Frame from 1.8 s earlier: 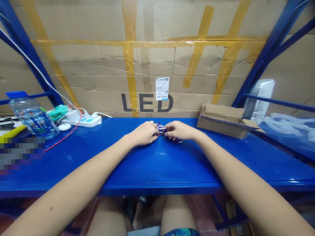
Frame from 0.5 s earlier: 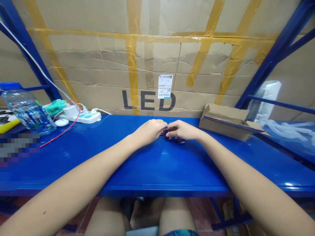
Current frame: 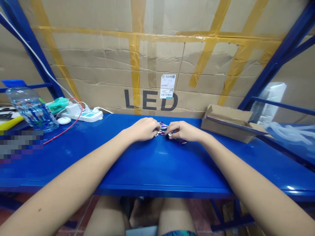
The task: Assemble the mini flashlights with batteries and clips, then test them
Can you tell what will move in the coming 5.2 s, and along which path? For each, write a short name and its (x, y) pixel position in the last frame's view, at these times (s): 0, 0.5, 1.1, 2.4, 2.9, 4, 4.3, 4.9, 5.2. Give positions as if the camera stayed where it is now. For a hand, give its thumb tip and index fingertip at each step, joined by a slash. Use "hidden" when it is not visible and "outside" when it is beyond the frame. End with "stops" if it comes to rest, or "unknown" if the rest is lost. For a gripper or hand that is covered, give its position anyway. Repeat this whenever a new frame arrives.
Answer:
purple mini flashlight body: (160, 128) (160, 129) (165, 130) (165, 131) (161, 129) (167, 130) (166, 130) (156, 116) (149, 112)
left hand: (156, 130)/(156, 133) (156, 136)/(155, 138) (167, 131)/(165, 132) (164, 132)/(165, 133) (157, 135)/(157, 137) (166, 129)/(167, 130) (166, 129)/(168, 129) (156, 112)/(157, 113) (148, 106)/(152, 105)
right hand: (169, 138)/(165, 137) (169, 138)/(164, 136) (169, 138)/(167, 137) (171, 136)/(168, 137) (170, 136)/(166, 136) (168, 135)/(166, 135) (167, 135)/(166, 135) (165, 128)/(162, 129) (155, 133)/(149, 135)

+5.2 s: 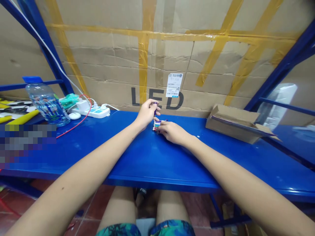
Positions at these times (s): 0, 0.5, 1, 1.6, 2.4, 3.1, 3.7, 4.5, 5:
purple mini flashlight body: (156, 109) (158, 110) (159, 111) (170, 121) (168, 122) (169, 122) (170, 123) stops
left hand: (155, 104)/(159, 104) (158, 109)/(162, 108) (159, 111)/(163, 110) (172, 125)/(172, 125) (172, 123)/(172, 125) (172, 122)/(172, 123) (172, 125)/(171, 125) (171, 125)/(171, 126) (170, 122)/(169, 127)
right hand: (161, 130)/(155, 132) (161, 138)/(157, 139) (162, 132)/(159, 135) (175, 120)/(169, 123) (174, 125)/(177, 130) (175, 124)/(179, 130) stops

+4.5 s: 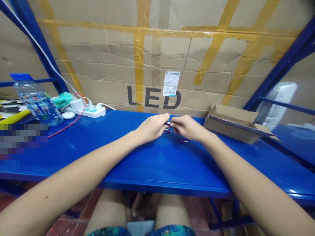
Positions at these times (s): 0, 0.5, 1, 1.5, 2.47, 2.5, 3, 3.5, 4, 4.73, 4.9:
purple mini flashlight body: (167, 123) (166, 124) (166, 125) (167, 125) (166, 124) (166, 124) (165, 120) (162, 119) (164, 121) (161, 117) (161, 116)
flashlight end cap with purple carabiner clip: (184, 141) (184, 141) (184, 141) (184, 141) (184, 141) (184, 141) (184, 141) (182, 139) (176, 131) (169, 119) (169, 117)
left hand: (167, 125)/(166, 126) (165, 122)/(165, 127) (166, 125)/(165, 128) (166, 123)/(165, 127) (166, 125)/(167, 127) (166, 125)/(167, 127) (167, 123)/(170, 121) (170, 119)/(169, 121) (170, 126)/(169, 123) (170, 120)/(165, 122) (170, 119)/(166, 121)
right hand: (171, 124)/(175, 131) (172, 125)/(174, 132) (170, 125)/(175, 132) (172, 125)/(176, 132) (171, 125)/(175, 131) (170, 125)/(175, 131) (170, 122)/(173, 128) (186, 143)/(181, 140) (178, 133)/(177, 133) (170, 119)/(170, 121) (170, 117)/(172, 120)

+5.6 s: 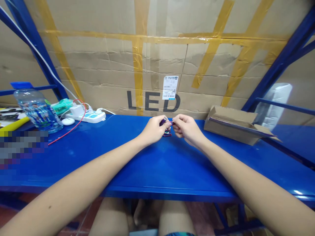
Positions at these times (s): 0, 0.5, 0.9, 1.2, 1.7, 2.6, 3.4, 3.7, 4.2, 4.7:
left hand: (172, 123)/(169, 127) (170, 124)/(168, 127) (166, 122)/(165, 126) (167, 121)/(164, 125) (163, 125)/(169, 128) (159, 125)/(169, 127) (168, 130)/(167, 124) (167, 123)/(166, 124) (169, 124)/(167, 127) (161, 124)/(161, 120)
right hand: (170, 118)/(178, 123) (172, 119)/(175, 124) (171, 123)/(171, 121) (170, 121)/(170, 120) (170, 128)/(168, 130) (171, 126)/(166, 128) (174, 124)/(169, 127) (175, 122)/(172, 126) (174, 123)/(170, 125) (177, 122)/(171, 124)

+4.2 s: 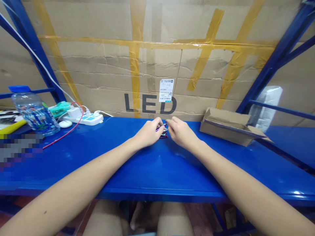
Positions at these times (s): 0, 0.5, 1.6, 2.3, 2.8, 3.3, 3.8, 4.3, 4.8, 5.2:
purple mini flashlight body: (161, 125) (159, 123) (163, 129) (164, 130) stops
left hand: (164, 126)/(162, 129) (157, 126)/(157, 122) (151, 110)/(160, 115) (152, 115)/(160, 119) (146, 106)/(160, 117) (146, 107)/(160, 118) (147, 108)/(160, 118) (145, 107)/(160, 119) stops
right hand: (169, 125)/(166, 127) (172, 124)/(167, 126) (161, 135)/(165, 135) (163, 138)/(164, 139) (164, 139)/(164, 141) (167, 139)/(165, 140) (168, 138)/(165, 140) (168, 138)/(164, 140) stops

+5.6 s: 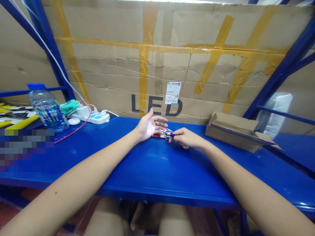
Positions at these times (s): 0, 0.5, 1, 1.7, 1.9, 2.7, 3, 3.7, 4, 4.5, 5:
purple mini flashlight body: (172, 135) (173, 134) (173, 133) (173, 133) (174, 133) (174, 129) (176, 124) (158, 125) stops
left hand: (152, 106)/(167, 121) (153, 107)/(166, 121) (154, 108)/(166, 122) (156, 109)/(167, 122) (156, 109)/(167, 123) (154, 112)/(158, 119) (148, 113)/(151, 118) (150, 120)/(150, 121) (148, 120)/(150, 121) (149, 121)/(151, 122) (145, 124)/(147, 125)
right hand: (175, 141)/(169, 142) (174, 139)/(170, 142) (174, 138)/(170, 140) (171, 139)/(171, 141) (171, 139)/(172, 142) (174, 132)/(175, 134) (176, 127)/(176, 128) (160, 122)/(159, 124) (158, 124)/(157, 125) (160, 126)/(159, 127) (174, 124)/(169, 123)

